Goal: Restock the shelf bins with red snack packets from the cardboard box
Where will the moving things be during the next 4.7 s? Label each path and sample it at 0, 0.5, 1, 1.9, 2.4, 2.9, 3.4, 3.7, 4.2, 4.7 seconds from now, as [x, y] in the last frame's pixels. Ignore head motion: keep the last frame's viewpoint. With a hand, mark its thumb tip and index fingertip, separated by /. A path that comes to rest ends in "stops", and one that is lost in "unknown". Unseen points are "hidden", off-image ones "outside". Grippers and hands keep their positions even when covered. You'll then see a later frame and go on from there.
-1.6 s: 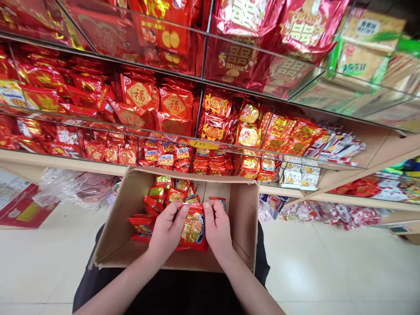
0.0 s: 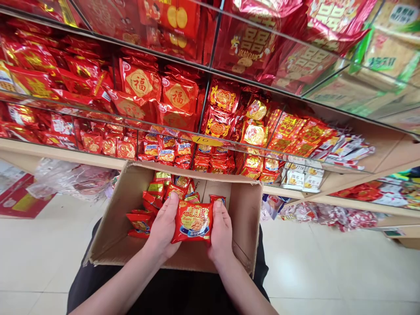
red snack packet: [194, 221] [200, 210] [233, 164] hidden hidden hidden hidden hidden hidden hidden
red snack packet: hidden hidden [163, 224] [163, 224] [163, 224] [163, 224] [168, 227] [176, 212] [185, 195] [195, 194]
left hand: [179, 193]/[187, 194] [189, 184]/[187, 194] [178, 175]/[172, 178] [177, 175]/[173, 177] [176, 176]/[172, 178] [176, 175]/[173, 178] [172, 180]/[176, 176] [158, 203]/[165, 205] [171, 178]/[172, 176] [175, 177]/[175, 181]
right hand: [216, 200]/[209, 206] [207, 208]/[211, 199] [236, 170]/[238, 161] unknown

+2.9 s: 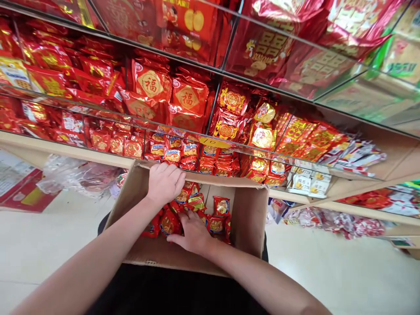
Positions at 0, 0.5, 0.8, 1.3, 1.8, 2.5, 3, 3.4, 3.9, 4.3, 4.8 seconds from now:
red snack packet: [169, 223] [174, 227] [184, 213] [195, 197] [204, 196] [204, 206] [206, 199] [213, 194] [225, 192] [228, 184] [219, 156]
left hand: [183, 176]/[179, 178] [180, 181]/[183, 177] [166, 203]/[172, 205] [182, 179]/[181, 177] [184, 178]/[183, 182] [190, 177]/[185, 184] [189, 176]/[187, 182] [202, 173]/[202, 177] [218, 166]/[220, 155] [222, 175]/[230, 153] [220, 146]/[211, 134]
right hand: [168, 238]/[178, 216] [178, 227]/[177, 217] [189, 218]/[197, 198] [214, 184]/[207, 186] [225, 183]/[220, 192] [231, 182]/[223, 194] [232, 181]/[218, 185] [233, 181]/[224, 189] [246, 181]/[237, 189] [248, 174]/[241, 186] [238, 140]/[233, 155]

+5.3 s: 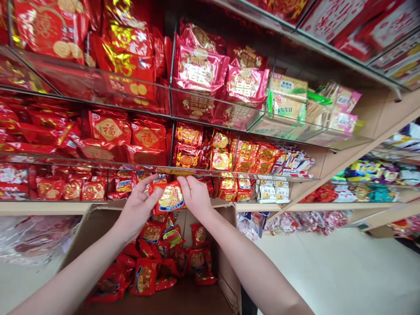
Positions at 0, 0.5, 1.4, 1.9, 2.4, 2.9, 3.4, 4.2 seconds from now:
red snack packet: [168, 197] [169, 210] [206, 187] hidden hidden hidden hidden hidden
red snack packet: hidden hidden [153, 232] [153, 232] [153, 232] [153, 232] [156, 238] [173, 213]
left hand: [165, 187]/[159, 173] [170, 211]/[166, 198] [156, 200]/[148, 208] [152, 201]/[145, 209] [152, 197]/[146, 206] [151, 200]/[150, 204] [149, 203]/[152, 200] [155, 196]/[163, 204]
right hand: [180, 177]/[184, 189] [177, 203]/[179, 206] [209, 189]/[210, 186] unknown

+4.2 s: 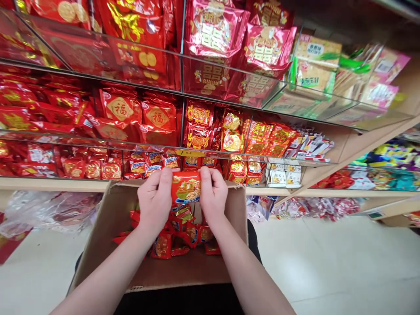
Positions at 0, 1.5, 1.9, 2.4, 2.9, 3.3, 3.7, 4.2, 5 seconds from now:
red snack packet: [186, 188] [193, 195] [212, 187] [208, 184] [190, 179] [178, 179] [184, 198] [219, 175] hidden
left hand: [168, 171]/[176, 180] [176, 177]/[181, 186] [205, 170]/[198, 174] [196, 169]/[193, 164] [195, 179]/[194, 175] [174, 171]/[176, 169] [186, 192]/[188, 190] [153, 181]/[149, 184] [152, 182]/[150, 184]
right hand: [204, 170]/[199, 176] [213, 177]/[207, 185] [231, 172]/[225, 179] [224, 168]/[220, 175] [198, 158]/[200, 168] [185, 186]/[186, 179] [186, 200]/[186, 182] [225, 176]/[226, 171] unknown

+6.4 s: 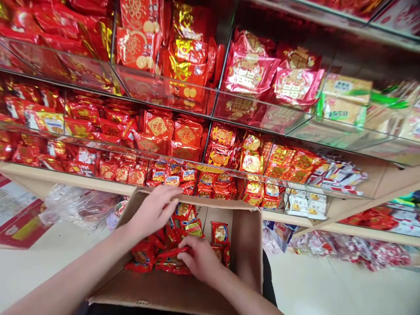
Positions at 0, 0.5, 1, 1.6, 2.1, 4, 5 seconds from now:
red snack packet: [172, 255] [209, 215] [209, 222] [208, 229] [211, 229] hidden hidden
left hand: [179, 203]/[184, 195] [197, 200]/[196, 194] [193, 201]/[195, 209] [191, 205]/[193, 213] [195, 204]/[196, 214] [189, 196]/[187, 197] [179, 231]/[180, 225]
right hand: [180, 253]/[179, 248] [226, 207]/[219, 211] [230, 206]/[224, 220] [232, 211]/[229, 224] [216, 224]/[217, 219] [244, 180]/[241, 185] [194, 242]/[196, 237]

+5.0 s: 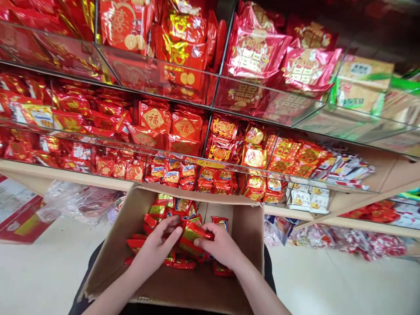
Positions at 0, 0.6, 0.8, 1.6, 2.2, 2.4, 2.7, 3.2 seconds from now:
red snack packet: [194, 238] [204, 236] [206, 237] [215, 232] [208, 238] [208, 240] [207, 228] [267, 190]
left hand: [179, 229]/[179, 222] [190, 223]/[191, 225] [192, 226]/[192, 225] [196, 226]/[196, 218] [196, 223]/[209, 218] [201, 226]/[209, 222] [202, 226]/[209, 219] [171, 194]/[166, 188]
right hand: [194, 240]/[196, 235] [226, 216]/[214, 222] [228, 218]/[222, 230] [239, 213]/[234, 228] [228, 226]/[223, 222] [220, 224]/[213, 224] [212, 238]/[212, 227] [271, 200]/[273, 192]

